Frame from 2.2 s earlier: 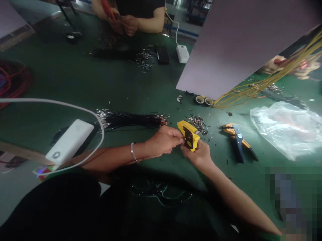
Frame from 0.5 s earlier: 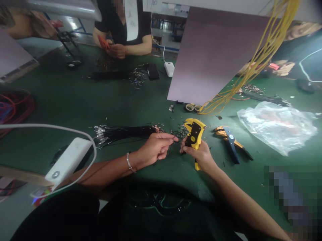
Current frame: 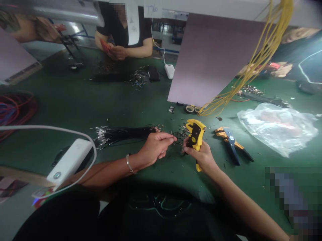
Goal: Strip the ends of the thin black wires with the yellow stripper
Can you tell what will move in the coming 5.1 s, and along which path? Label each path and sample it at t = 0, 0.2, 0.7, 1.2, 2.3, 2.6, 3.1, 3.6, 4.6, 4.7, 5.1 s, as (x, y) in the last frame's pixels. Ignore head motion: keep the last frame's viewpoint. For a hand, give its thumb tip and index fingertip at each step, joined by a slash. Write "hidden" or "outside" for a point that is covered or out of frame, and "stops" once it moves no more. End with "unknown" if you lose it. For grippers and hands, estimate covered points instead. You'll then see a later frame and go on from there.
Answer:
yellow wire stripper: (195, 135) (201, 135) (198, 135) (189, 141) (181, 147) (180, 152) (178, 159) (179, 157) (181, 145) stops
thin black wire: (176, 139) (177, 141) (182, 148) (175, 142) hidden hidden hidden hidden (176, 146) stops
left hand: (174, 140)/(176, 140) (175, 143)/(178, 144) (179, 152)/(184, 152) (174, 143)/(174, 147) (175, 148)/(174, 154) (176, 155)/(176, 160) (186, 160)/(178, 165) (182, 162)/(179, 165) (177, 149)/(177, 153) stops
right hand: (183, 147)/(186, 142) (186, 147)/(188, 141) (184, 146)/(186, 142) (179, 155)/(179, 148) (179, 160)/(177, 159) (183, 162)/(180, 154) (185, 163)/(181, 154) (184, 162)/(181, 154) (180, 160)/(178, 158) (179, 159)/(177, 157) (178, 156)/(178, 156)

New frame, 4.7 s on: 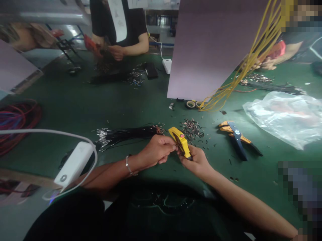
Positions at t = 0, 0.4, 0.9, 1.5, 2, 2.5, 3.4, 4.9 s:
yellow wire stripper: (182, 144) (180, 143) (187, 138) (192, 133) (204, 128) (191, 133) (195, 130) (184, 137)
thin black wire: (177, 145) (175, 145) (177, 145) (169, 132) (167, 132) (167, 134) (174, 146) (165, 133)
left hand: (175, 147)/(175, 151) (175, 147)/(175, 150) (174, 144)/(174, 147) (166, 135)/(171, 134) (165, 135)/(168, 132) (168, 134)/(168, 136) (171, 146)/(174, 152) (165, 133)/(164, 136)
right hand: (179, 157)/(177, 155) (178, 154)/(178, 154) (180, 153)/(179, 150) (184, 150)/(182, 141) (192, 143)/(190, 134) (185, 153)/(178, 142) (192, 153)/(181, 142) (181, 159)/(174, 146)

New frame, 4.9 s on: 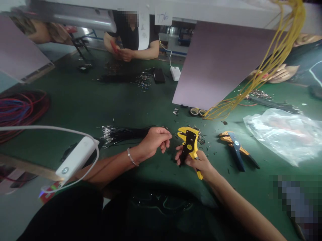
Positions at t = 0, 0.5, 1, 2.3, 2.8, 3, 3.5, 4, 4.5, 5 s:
yellow wire stripper: (190, 143) (187, 144) (187, 145) (189, 147) (188, 147) (186, 147) (186, 148) (187, 148) (190, 146) (189, 147)
right hand: (185, 163)/(178, 150) (184, 165)/(176, 152) (185, 166)/(176, 152) (190, 170)/(176, 157) (189, 170)/(176, 157) (188, 171)/(176, 158) (186, 169)/(176, 159) (185, 169)/(179, 163) stops

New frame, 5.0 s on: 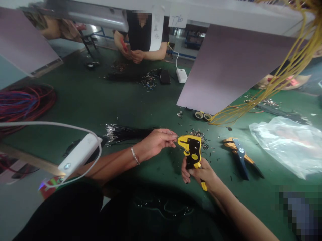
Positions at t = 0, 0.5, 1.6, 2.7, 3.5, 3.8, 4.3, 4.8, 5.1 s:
yellow wire stripper: (194, 151) (190, 154) (184, 156) (184, 158) (186, 155) (186, 153) (190, 152) stops
left hand: (178, 137)/(176, 136) (177, 137)/(173, 138) (178, 138)/(172, 138) stops
right hand: (188, 172)/(185, 167) (183, 173)/(182, 169) (181, 173)/(180, 169) (183, 171)/(182, 169) (183, 171)/(181, 167) (182, 172)/(181, 168) (185, 174)/(183, 168) (185, 172)/(183, 167) (184, 171)/(183, 167)

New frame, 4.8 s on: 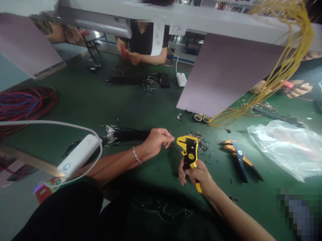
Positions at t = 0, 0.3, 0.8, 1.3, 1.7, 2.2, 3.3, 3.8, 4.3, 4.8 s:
yellow wire stripper: (191, 152) (190, 153) (187, 151) (187, 151) (188, 150) (188, 149) (201, 149) (194, 150) (208, 145) (206, 147)
thin black wire: (175, 139) (175, 140) (174, 139) (173, 139) (174, 139) (173, 137) (173, 135) (176, 135) (184, 154) (184, 157)
left hand: (176, 139)/(170, 139) (176, 139)/(170, 140) (175, 139)/(170, 140) (175, 139)/(170, 140) (176, 140)/(170, 140) (175, 138)/(169, 138) (173, 135)/(169, 136) (174, 134)/(172, 135) (184, 153)/(179, 154) (185, 157)/(182, 156)
right hand: (185, 173)/(182, 168) (183, 172)/(183, 168) (182, 171)/(181, 164) (182, 171)/(182, 165) (183, 171)/(183, 165) (185, 171)/(183, 165) (190, 169)/(188, 159) (186, 171)/(182, 159) (192, 160)/(192, 151) (191, 162)/(191, 157)

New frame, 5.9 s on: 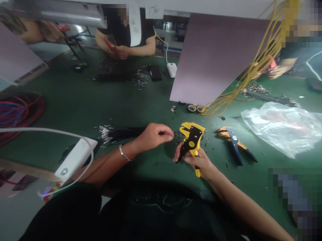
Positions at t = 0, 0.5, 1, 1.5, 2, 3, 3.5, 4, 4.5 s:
yellow wire stripper: (193, 140) (189, 144) (188, 145) (187, 146) (188, 147) (190, 145) (189, 142) (186, 145) (191, 137)
left hand: (173, 138)/(174, 140) (171, 135)/(170, 136) (170, 136)/(171, 136) (171, 135)/(171, 136) (170, 136)/(170, 136) (170, 135)/(169, 135) (168, 132)/(169, 133) (170, 135)/(171, 136) (168, 134)/(167, 136)
right hand: (185, 159)/(179, 149) (185, 162)/(176, 154) (183, 163)/(176, 156) (182, 163)/(176, 158) (181, 163)/(179, 160) (183, 165)/(179, 157) (184, 163)/(179, 155) (181, 166)/(177, 158) (184, 152)/(181, 145)

